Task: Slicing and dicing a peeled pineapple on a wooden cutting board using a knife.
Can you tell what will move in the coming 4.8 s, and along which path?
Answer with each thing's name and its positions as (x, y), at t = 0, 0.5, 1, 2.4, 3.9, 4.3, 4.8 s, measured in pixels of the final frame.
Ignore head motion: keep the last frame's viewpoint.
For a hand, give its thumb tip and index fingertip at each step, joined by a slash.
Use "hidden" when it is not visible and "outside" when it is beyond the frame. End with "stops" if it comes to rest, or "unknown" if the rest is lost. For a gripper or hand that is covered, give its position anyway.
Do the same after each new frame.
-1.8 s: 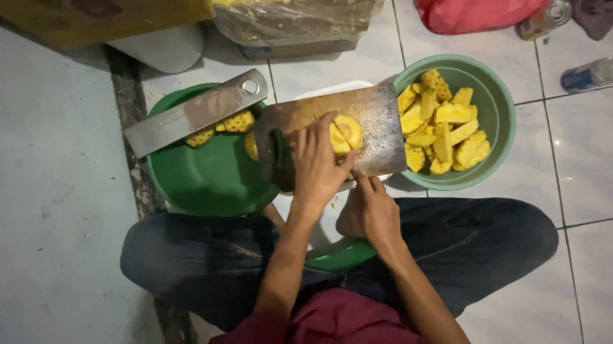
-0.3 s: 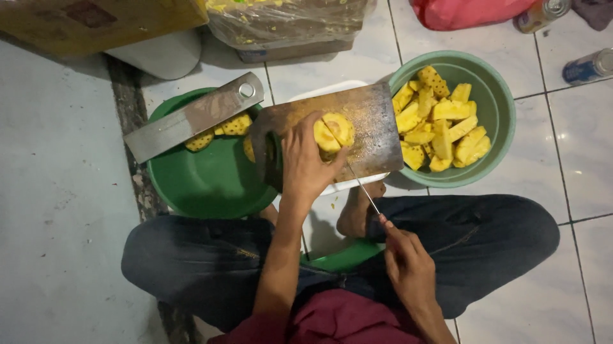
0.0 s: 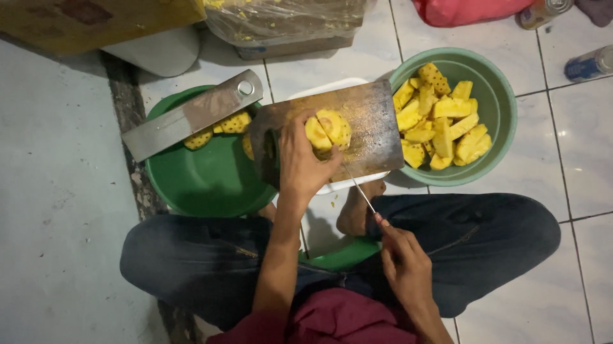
kitchen knife: (370, 204) (371, 200) (370, 198) (374, 201) (347, 172) (358, 186) (366, 192)
right hand: (385, 247)/(384, 222) (392, 251)/(391, 223) (391, 245)/(388, 222) (400, 252)/(397, 229) (365, 212)/(357, 186) (385, 240)/(380, 212) (391, 249)/(390, 219)

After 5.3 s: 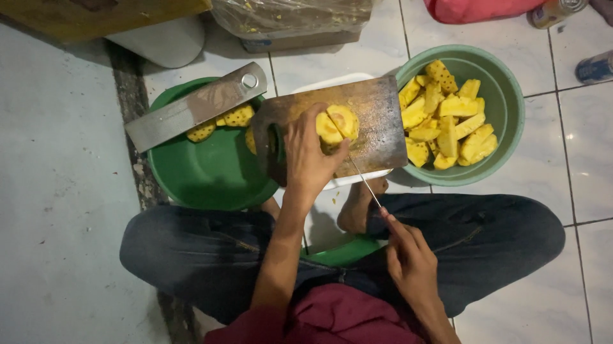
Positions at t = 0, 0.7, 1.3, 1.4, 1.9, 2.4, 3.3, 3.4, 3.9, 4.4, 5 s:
kitchen knife: (369, 188) (350, 165) (370, 195) (374, 196) (372, 190) (347, 158) (361, 181) (364, 187) (372, 189) (348, 161) (361, 180)
right hand: (394, 246)/(391, 216) (365, 208)/(357, 173) (394, 247)/(389, 218) (398, 253)/(394, 221) (397, 246)/(395, 216) (356, 192)/(348, 159) (381, 232)/(378, 203) (386, 236)/(383, 210) (397, 246)/(396, 216) (361, 198)/(351, 163) (382, 227)/(377, 197)

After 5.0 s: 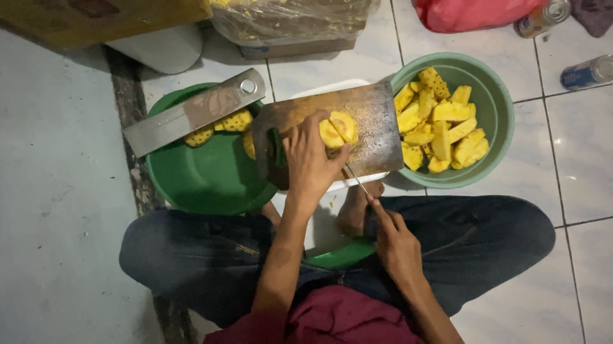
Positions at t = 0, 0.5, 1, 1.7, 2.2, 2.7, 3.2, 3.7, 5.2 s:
kitchen knife: (360, 184) (372, 194) (349, 165) (356, 182) (371, 195) (372, 194) (371, 195) (347, 162) (370, 192)
right hand: (381, 230)/(376, 201) (395, 247)/(394, 220) (364, 207)/(357, 171) (377, 227)/(368, 200) (394, 248)/(392, 222) (395, 247)/(394, 219) (397, 253)/(393, 222) (357, 200)/(347, 161) (395, 244)/(392, 217)

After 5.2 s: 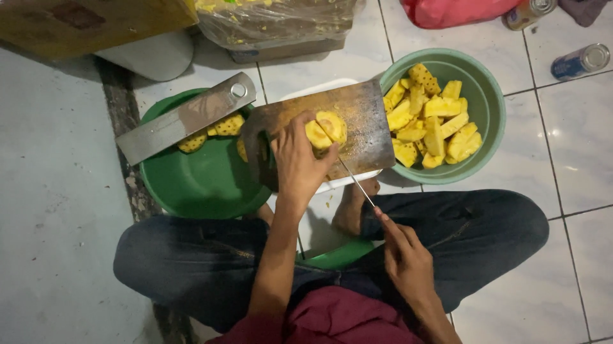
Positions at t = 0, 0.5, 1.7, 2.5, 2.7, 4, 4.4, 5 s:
kitchen knife: (363, 191) (339, 165) (366, 191) (346, 171) (353, 180) (338, 161) (351, 182) (366, 190)
right hand: (390, 242)/(386, 216) (352, 200)/(343, 164) (394, 241)/(389, 217) (366, 214)/(358, 183) (374, 224)/(367, 194) (354, 198)/(341, 160) (375, 231)/(369, 201) (395, 243)/(391, 216)

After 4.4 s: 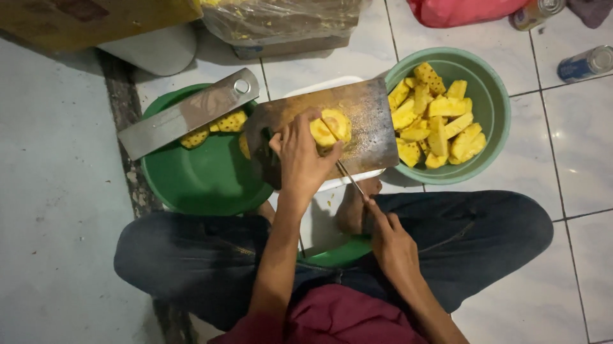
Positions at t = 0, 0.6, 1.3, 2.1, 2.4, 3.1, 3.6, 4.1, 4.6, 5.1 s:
kitchen knife: (353, 183) (368, 191) (340, 162) (370, 193) (370, 187) (341, 158) (344, 165) (349, 171) (352, 176) (349, 171)
right hand: (376, 232)/(371, 201) (396, 245)/(393, 218) (354, 197)/(344, 165) (399, 245)/(392, 216) (398, 242)/(393, 215) (354, 198)/(347, 160) (360, 209)/(350, 169) (368, 220)/(361, 184) (374, 222)/(366, 194) (371, 215)/(361, 186)

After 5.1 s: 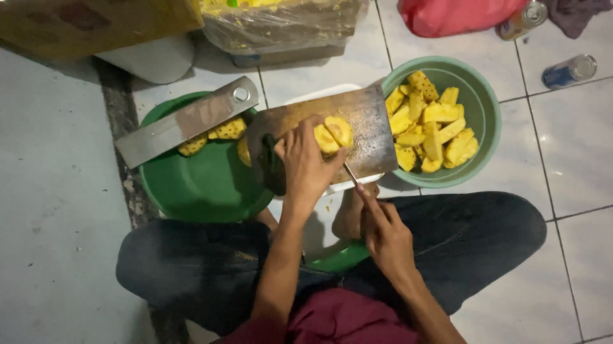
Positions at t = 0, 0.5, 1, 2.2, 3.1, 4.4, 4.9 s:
right hand: (373, 220)/(364, 191) (365, 213)/(350, 170) (363, 219)/(355, 183) (377, 235)/(372, 203) (367, 217)/(359, 183) (371, 226)/(365, 195) (368, 219)/(361, 186)

